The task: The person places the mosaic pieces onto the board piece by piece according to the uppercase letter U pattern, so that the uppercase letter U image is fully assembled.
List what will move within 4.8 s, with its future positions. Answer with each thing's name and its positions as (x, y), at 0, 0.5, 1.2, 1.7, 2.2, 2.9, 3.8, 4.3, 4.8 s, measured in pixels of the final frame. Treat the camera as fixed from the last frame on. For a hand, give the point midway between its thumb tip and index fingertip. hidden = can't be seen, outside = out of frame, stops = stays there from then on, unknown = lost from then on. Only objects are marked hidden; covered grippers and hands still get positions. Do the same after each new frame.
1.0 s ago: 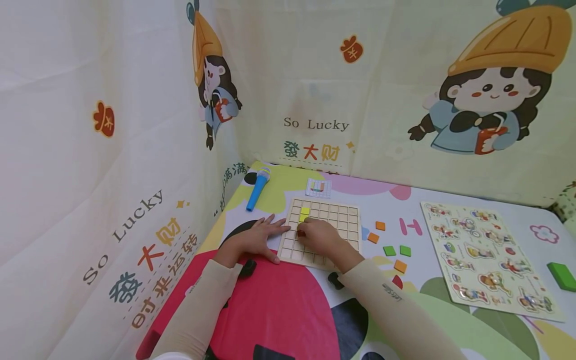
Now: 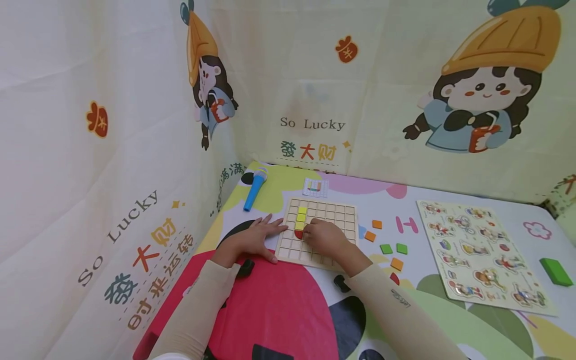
green square tile: (386, 249) (386, 249) (386, 249) (386, 249) (387, 248) (385, 244) (359, 238) (342, 236) (326, 235)
right hand: (305, 238) (330, 239) (364, 244) (379, 248) (384, 253) (382, 251) (355, 245) (337, 243) (320, 242)

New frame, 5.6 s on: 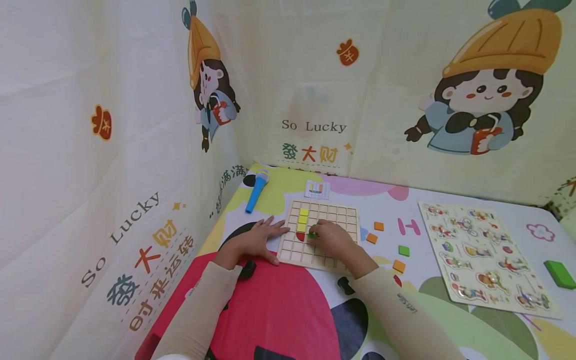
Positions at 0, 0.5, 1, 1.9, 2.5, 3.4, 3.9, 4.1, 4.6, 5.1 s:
green square tile: (404, 250) (404, 250) (404, 250) (404, 250) (404, 250) (404, 250) (406, 248) (405, 249) (399, 245) (384, 242)
right hand: (308, 242) (306, 242) (306, 241) (322, 241) (352, 245) (391, 250) (404, 254) (403, 255) (396, 253) (381, 248)

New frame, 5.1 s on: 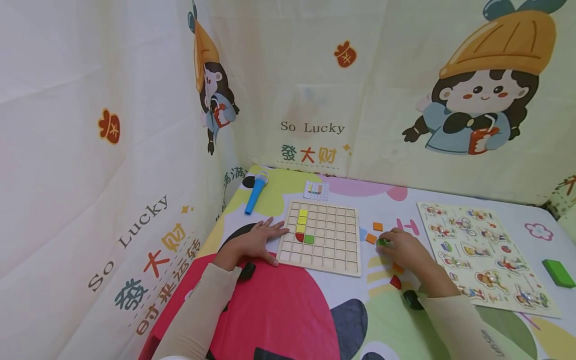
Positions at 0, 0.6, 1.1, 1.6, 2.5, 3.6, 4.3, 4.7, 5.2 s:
green square tile: (383, 242) (366, 241) (350, 240) (338, 239) (323, 239) stops
right hand: (380, 248) (362, 247) (346, 245) (333, 245) (318, 245) (316, 245) (328, 246) (344, 249) (366, 256)

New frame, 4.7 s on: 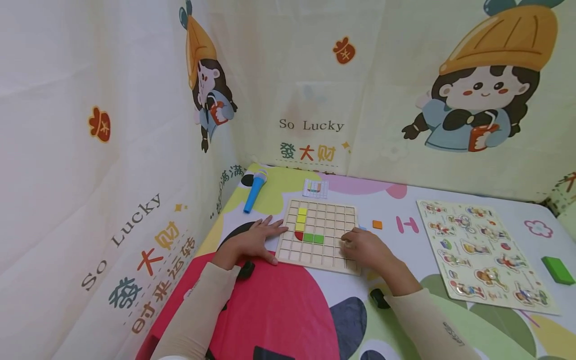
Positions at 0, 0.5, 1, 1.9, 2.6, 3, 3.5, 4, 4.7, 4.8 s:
red quarter-circle tile: (395, 280) (395, 280) (395, 280) (395, 280) (397, 279) (398, 279) (394, 272) (385, 265) (366, 254) (363, 253)
right hand: (343, 247) (365, 254) (379, 268) (395, 288) (396, 287) (395, 288) (391, 280) (383, 271) (364, 262) (361, 261)

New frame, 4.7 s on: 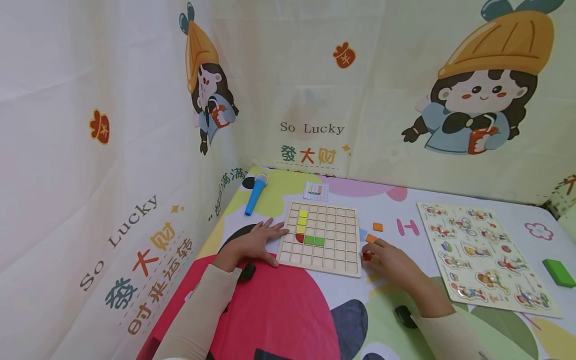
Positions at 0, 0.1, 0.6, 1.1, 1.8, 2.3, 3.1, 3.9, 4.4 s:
red quarter-circle tile: (366, 256) (364, 255) (352, 247) (341, 243) (331, 240) stops
right hand: (365, 264) (362, 263) (348, 256) (337, 250) (327, 248) (326, 248) (326, 248) (327, 247) (337, 246)

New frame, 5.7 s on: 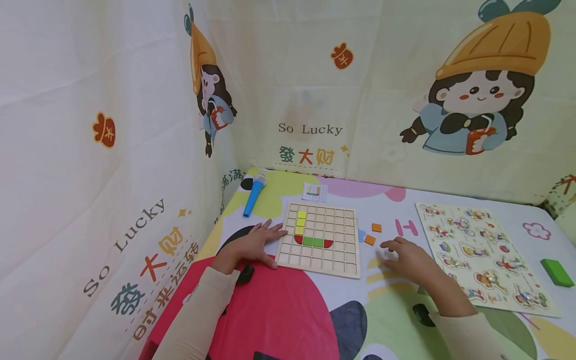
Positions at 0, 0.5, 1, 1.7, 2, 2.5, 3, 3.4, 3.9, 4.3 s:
orange square tile: hidden hidden (396, 266) (396, 267) (396, 267) (393, 263) (384, 258) (374, 252) (361, 246) (348, 244)
right hand: (384, 259) (393, 266) (399, 271) (396, 275) (395, 274) (392, 271) (382, 265) (373, 258) (358, 251) (346, 248)

